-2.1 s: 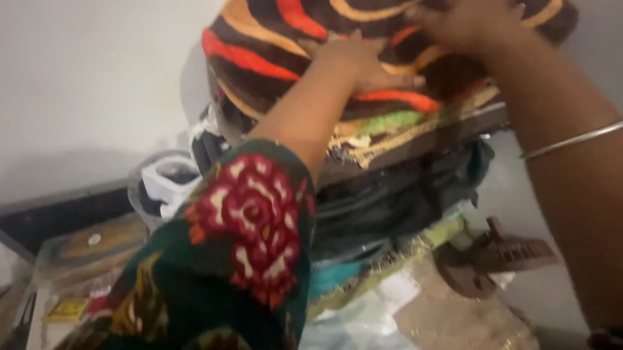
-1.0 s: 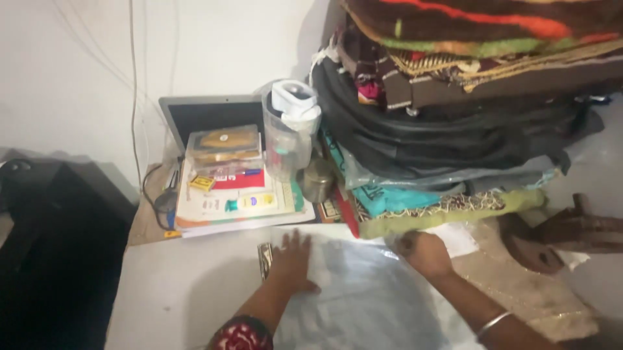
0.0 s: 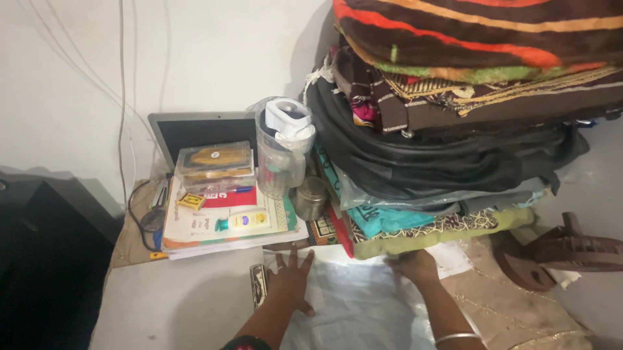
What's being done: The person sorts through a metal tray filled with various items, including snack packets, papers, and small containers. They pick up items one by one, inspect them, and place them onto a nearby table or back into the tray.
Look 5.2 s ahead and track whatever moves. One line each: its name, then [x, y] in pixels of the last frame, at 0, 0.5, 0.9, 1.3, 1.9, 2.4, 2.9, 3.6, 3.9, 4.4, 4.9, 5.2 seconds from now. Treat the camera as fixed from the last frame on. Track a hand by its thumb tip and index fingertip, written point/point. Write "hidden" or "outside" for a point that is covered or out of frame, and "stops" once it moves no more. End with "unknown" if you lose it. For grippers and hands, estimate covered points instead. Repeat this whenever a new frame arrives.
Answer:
grey clipboard with metal clip: [183, 311] [183, 311] [183, 311] [185, 313] [246, 299] [249, 303] [245, 303] [253, 291] stops
white translucent plastic bag: [355, 303] [356, 306] [358, 319] stops
small lotion bottle with teal cap: [243, 221] [243, 221] [243, 221] [243, 221] [243, 221] [243, 221] [243, 221] [243, 221] [243, 221] [238, 231] [237, 208] [217, 213]
left hand: [308, 318]/[311, 250] [306, 319]/[310, 255] [239, 280]/[228, 260] [110, 331]/outside outside/[136, 326] outside/[137, 325] outside/[153, 311] outside/[150, 328] outside/[154, 318] [205, 336]/[206, 300] [207, 335]/[208, 298] [208, 317]/[211, 299]
right hand: [392, 258]/[400, 257] [411, 249]/[408, 254] [327, 285]/[324, 293] [254, 304]/[256, 304] [310, 301]/[322, 298] [309, 300]/[319, 295] [273, 346]/[279, 280] outside/[258, 302] outside/[260, 295] [246, 241]/[234, 215] [212, 232]/[222, 217] [195, 237]/[200, 217]

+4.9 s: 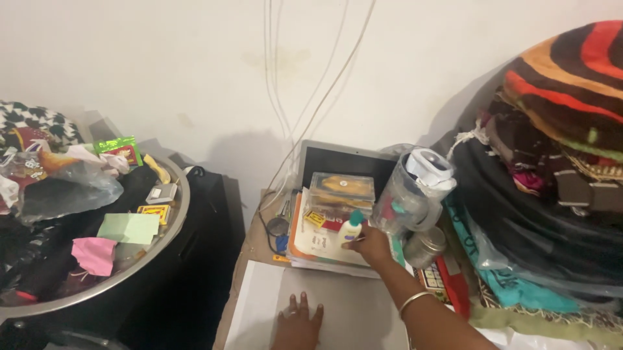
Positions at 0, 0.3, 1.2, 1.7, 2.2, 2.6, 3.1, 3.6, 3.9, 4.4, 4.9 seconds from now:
small lotion bottle with teal cap: [350, 228] [330, 229] [357, 218] [379, 226] stops
left hand: [317, 339]/[320, 305] [318, 322]/[319, 305] [316, 325]/[319, 305] [313, 323]/[318, 308] [313, 324]/[317, 305] [316, 330]/[317, 305] [313, 328]/[318, 308] [312, 330]/[316, 308] [314, 332]/[317, 308] [312, 345]/[319, 301] [304, 337]/[288, 288]
right hand: [344, 246]/[351, 235] [325, 246]/[330, 230] [347, 234]/[357, 225] [366, 237]/[383, 238] [367, 234]/[387, 232] [362, 238]/[388, 234] [377, 244]/[383, 235] [375, 247]/[383, 234] [375, 248]/[384, 233] [376, 272]/[382, 263] [362, 337]/[365, 302]

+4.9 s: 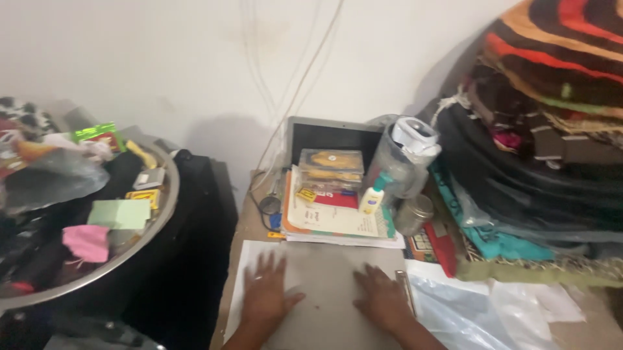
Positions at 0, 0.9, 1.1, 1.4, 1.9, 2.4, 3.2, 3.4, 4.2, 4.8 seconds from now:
empty foil snack bag: [47, 175] [47, 175] [47, 175] [47, 175] outside outside [28, 159] [4, 156] outside [6, 139]
left hand: [306, 303]/[287, 259] [280, 341]/[257, 303] [254, 344]/[246, 327] [174, 295]/[158, 289] [15, 183]/outside outside outside outside outside outside
right hand: [360, 299]/[361, 267] [335, 325]/[340, 278] [315, 318]/[327, 294] [222, 278]/[237, 245] [103, 197]/[114, 179] [89, 189]/[93, 161] [40, 166]/[57, 158] [14, 169]/[24, 162] outside [74, 143]/[73, 145]

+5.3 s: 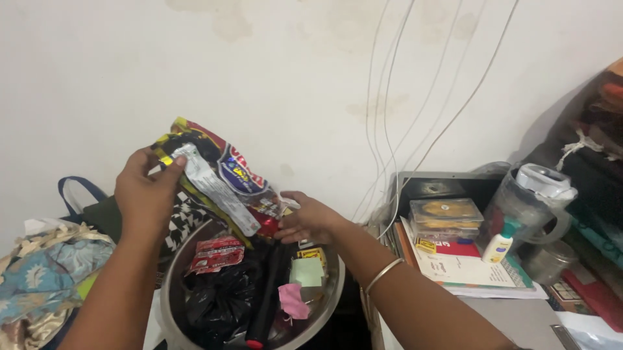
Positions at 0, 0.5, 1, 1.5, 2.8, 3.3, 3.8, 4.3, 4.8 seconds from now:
empty foil snack bag: [222, 183] [206, 182] [166, 199] [218, 190] [394, 290] [371, 302] [371, 327] [365, 328] [356, 321]
pale green paper slip: [307, 272] [307, 272] [307, 272] [307, 272] [307, 272] [307, 272] [301, 265] [349, 250] hidden
left hand: [180, 158]/[165, 152] [149, 152]/[156, 153] [91, 216]/[92, 205] [143, 255]/[114, 253] [368, 278]/[366, 268] [353, 318]/[354, 313] [342, 324]/[351, 311] [360, 326]/[350, 305] [349, 329]/[346, 300]
right hand: [282, 223]/[280, 199] [269, 219]/[272, 192] [251, 222]/[254, 206] [254, 163]/[256, 160] [428, 312]/[421, 307] [386, 287]/[387, 283] [306, 270]/[295, 247] [353, 254]/[353, 250] [368, 328]/[367, 315]

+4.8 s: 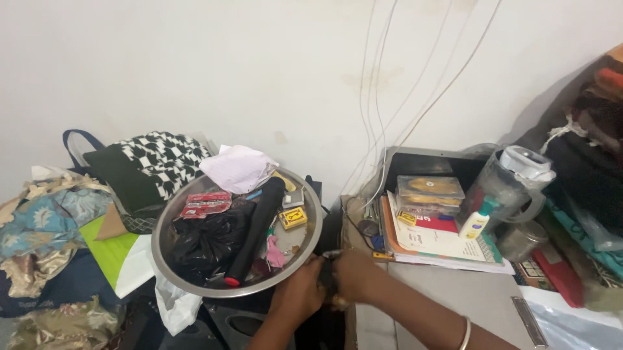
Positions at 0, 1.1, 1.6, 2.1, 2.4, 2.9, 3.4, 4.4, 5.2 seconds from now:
empty foil snack bag: [329, 280] [341, 285] [342, 292] [341, 283] [340, 282] [341, 283] [338, 281] [324, 279] [340, 280]
pink paper scrap: [274, 253] [344, 245] [327, 266] [338, 296] [338, 295] [338, 295] [335, 295] hidden [341, 299]
small green and white tube: hidden [316, 254] [314, 253] [343, 231] [346, 215] [327, 216] [381, 198] [484, 169] hidden
left hand: [320, 286]/[321, 259] [323, 284]/[322, 262] [323, 283]/[323, 266] [323, 284]/[325, 253] [324, 282]/[324, 253] [324, 283]/[324, 252] [317, 279]/[324, 253] [309, 277]/[314, 262] [320, 279]/[330, 253]
right hand: [340, 287]/[342, 276] [348, 242]/[351, 234] [315, 254]/[317, 244] [346, 231]/[348, 228] [366, 200]/[362, 205] [347, 206]/[343, 204] [401, 205]/[400, 203] [514, 169]/[521, 170] [522, 175]/[537, 170]

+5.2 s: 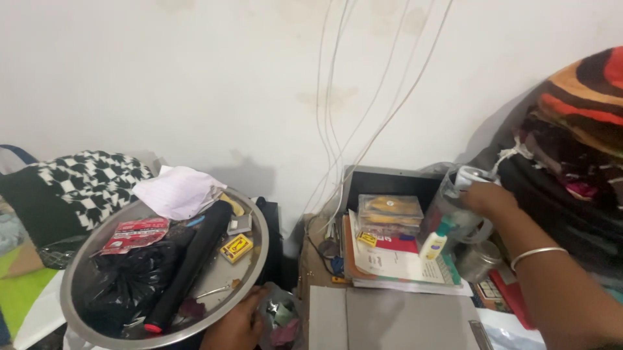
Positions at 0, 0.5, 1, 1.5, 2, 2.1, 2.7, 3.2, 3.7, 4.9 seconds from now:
empty foil snack bag: [278, 316] [276, 315] [277, 319] [275, 313] [275, 314] [274, 314] [276, 322] [274, 323] [274, 340] [272, 333]
pink paper scrap: [282, 335] [283, 331] [283, 335] [277, 324] [270, 330] [271, 329] [273, 336] [270, 337] [268, 347] [268, 349]
small flat grey box: [239, 225] [239, 225] [239, 225] [239, 225] [244, 224] [254, 235] [253, 256] [268, 278] [276, 302] [336, 235]
left hand: [257, 317]/[268, 287] [253, 315]/[264, 284] [252, 318]/[265, 287] [251, 315]/[257, 280] [254, 321]/[258, 286] [253, 316]/[256, 285] [254, 323]/[259, 289] [257, 326]/[255, 298] [255, 306]/[254, 309] [259, 322]/[258, 297]
right hand: [461, 195]/[475, 190] [460, 198]/[463, 193] [369, 232]/[360, 222] [252, 229]/[244, 218] [251, 230]/[251, 227] [260, 237]/[258, 233] [261, 269]/[261, 260] [278, 293]/[259, 273] [279, 317]/[269, 301] [335, 242]/[332, 233]

